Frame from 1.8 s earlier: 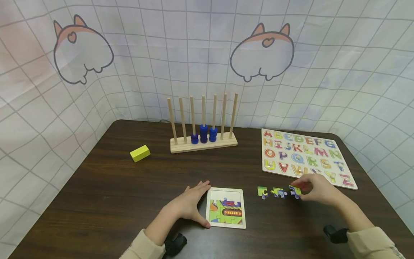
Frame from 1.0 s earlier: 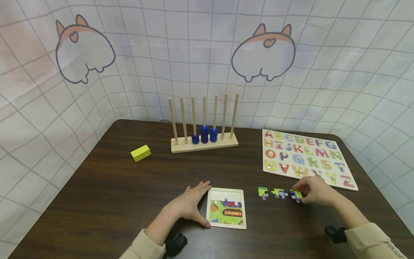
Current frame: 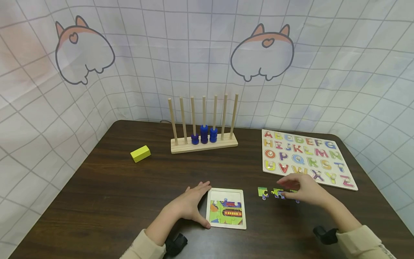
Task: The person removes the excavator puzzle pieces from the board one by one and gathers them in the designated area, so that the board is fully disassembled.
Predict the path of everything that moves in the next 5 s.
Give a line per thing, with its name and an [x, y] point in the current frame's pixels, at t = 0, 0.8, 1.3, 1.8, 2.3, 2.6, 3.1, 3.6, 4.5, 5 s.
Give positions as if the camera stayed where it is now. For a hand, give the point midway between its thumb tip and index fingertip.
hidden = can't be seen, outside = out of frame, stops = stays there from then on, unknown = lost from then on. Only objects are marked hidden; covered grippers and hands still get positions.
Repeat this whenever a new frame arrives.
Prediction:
right hand: [277, 187] [246, 191] [227, 196] [219, 203] stops

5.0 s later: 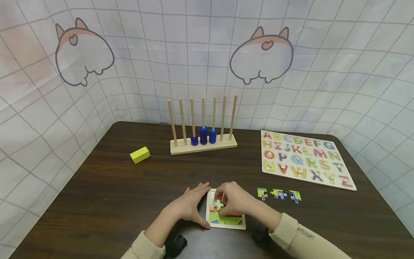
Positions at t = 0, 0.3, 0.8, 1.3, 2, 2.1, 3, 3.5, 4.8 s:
green and orange edge puzzle piece: [217, 204] [220, 202] [236, 200] [254, 202] [266, 206] stops
right hand: [217, 203] [221, 200] [235, 199] [254, 201] [264, 204] [265, 204] [264, 203] [256, 198] [225, 203]

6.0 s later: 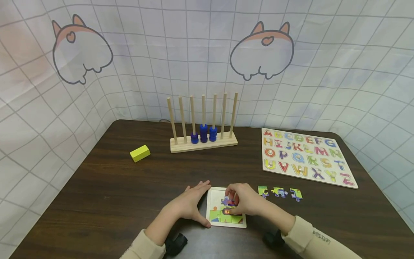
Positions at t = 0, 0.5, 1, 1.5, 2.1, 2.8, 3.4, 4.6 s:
purple and red center puzzle piece: [226, 204] [227, 201] [234, 196] [252, 197] [275, 198] [282, 204] stops
right hand: [226, 202] [226, 200] [233, 195] [251, 195] [273, 196] [280, 202] [280, 204] [271, 199]

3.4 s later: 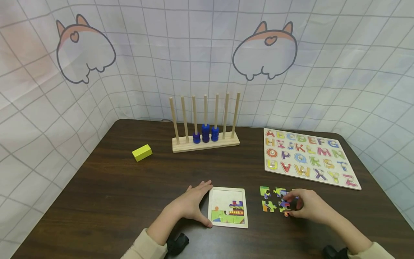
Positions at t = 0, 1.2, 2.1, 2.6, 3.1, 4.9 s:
purple striped edge puzzle piece: [237, 205] [237, 205] [237, 205] [237, 206] [237, 206] [258, 199]
right hand: [282, 205] [273, 199] [238, 203] [234, 206] [235, 206] [255, 197]

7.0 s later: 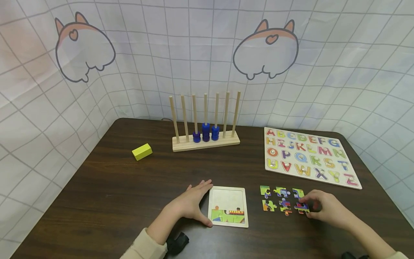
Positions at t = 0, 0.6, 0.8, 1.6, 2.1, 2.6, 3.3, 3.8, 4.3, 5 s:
right hand: [297, 206] [293, 202] [289, 202] [261, 198] [240, 200] [223, 206] [217, 208] stops

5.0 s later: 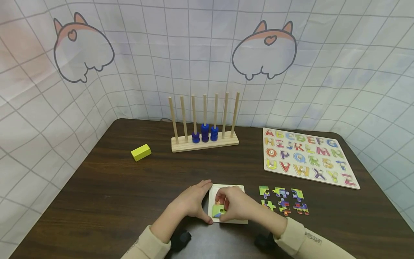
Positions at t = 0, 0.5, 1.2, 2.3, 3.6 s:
green corner puzzle piece with blue triangle and orange tab: [218, 210] [228, 207] [260, 210] [271, 223] hidden
right hand: [218, 208] [228, 204] [259, 208] [268, 221] [242, 212]

